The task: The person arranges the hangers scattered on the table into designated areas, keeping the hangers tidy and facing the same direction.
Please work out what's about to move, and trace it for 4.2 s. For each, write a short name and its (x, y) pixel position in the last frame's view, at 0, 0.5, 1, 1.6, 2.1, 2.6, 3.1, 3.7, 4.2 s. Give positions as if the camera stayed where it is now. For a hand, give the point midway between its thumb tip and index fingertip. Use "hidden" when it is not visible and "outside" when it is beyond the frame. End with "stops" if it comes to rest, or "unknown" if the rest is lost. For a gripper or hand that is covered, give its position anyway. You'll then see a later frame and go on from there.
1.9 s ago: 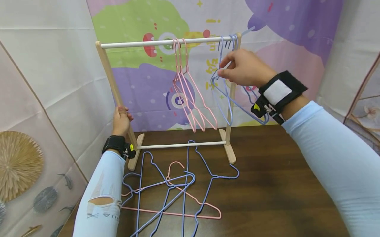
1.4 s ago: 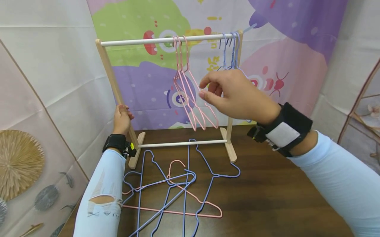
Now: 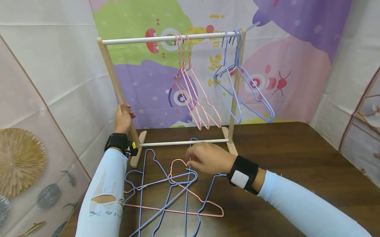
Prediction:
blue wire hanger: (153, 201) (153, 201) (153, 201) (153, 201) (160, 195) (172, 190) (178, 188) stops
right hand: (187, 162) (188, 170) (184, 176) (187, 178) (198, 172) (213, 166) (218, 162) (176, 178) (166, 180)

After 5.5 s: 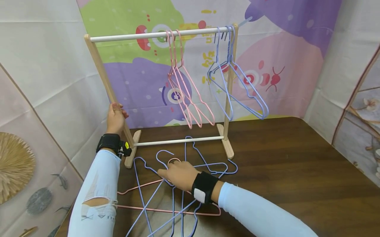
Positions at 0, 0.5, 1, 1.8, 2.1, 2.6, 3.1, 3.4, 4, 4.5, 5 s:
blue wire hanger: (172, 196) (177, 188) (201, 183) (215, 183) (218, 183) (214, 181) (214, 178) (217, 172) (220, 159) (221, 160) (223, 137)
right hand: (166, 174) (170, 171) (188, 162) (202, 151) (200, 157) (204, 158) (204, 154) (206, 146) (211, 130) (212, 129) (214, 104)

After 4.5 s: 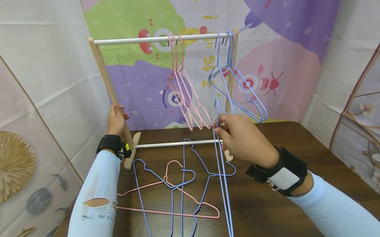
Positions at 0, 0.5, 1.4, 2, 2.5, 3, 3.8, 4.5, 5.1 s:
blue wire hanger: (221, 161) (223, 138) (222, 99) (220, 91) (218, 82) (216, 77) (212, 90) stops
right hand: (212, 131) (215, 107) (214, 70) (214, 57) (212, 49) (210, 46) (215, 66) (214, 64) (198, 84)

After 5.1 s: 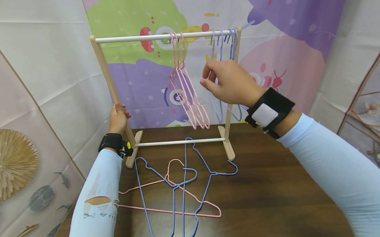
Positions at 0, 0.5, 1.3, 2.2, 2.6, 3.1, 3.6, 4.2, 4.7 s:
blue wire hanger: (196, 182) (196, 182) (196, 182) (196, 182) (196, 183) (201, 187) (207, 189) (212, 185) (221, 184)
right hand: (201, 82) (189, 119) (187, 159) (206, 174) (207, 182) (212, 182) (215, 181) (216, 174) (216, 168)

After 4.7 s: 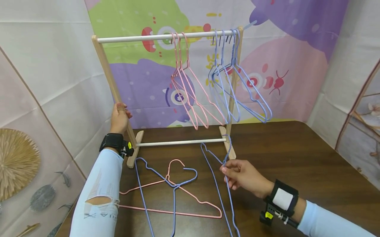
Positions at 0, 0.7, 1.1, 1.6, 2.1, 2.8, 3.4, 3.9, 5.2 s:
blue wire hanger: (223, 184) (228, 178) (230, 169) (233, 162) (240, 160) (241, 156) (238, 125) (234, 99) (229, 83)
right hand: (218, 169) (219, 161) (219, 151) (221, 140) (223, 135) (225, 130) (225, 99) (221, 76) (219, 67)

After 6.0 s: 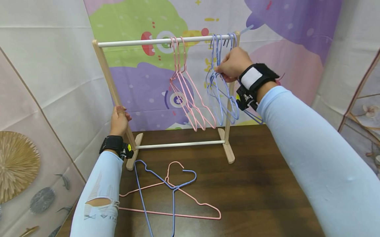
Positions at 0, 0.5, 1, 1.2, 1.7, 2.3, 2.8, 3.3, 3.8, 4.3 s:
right hand: (214, 74) (215, 78) (214, 82) (212, 84) (191, 114) (172, 157) (175, 186) (173, 203) (179, 200) (172, 196)

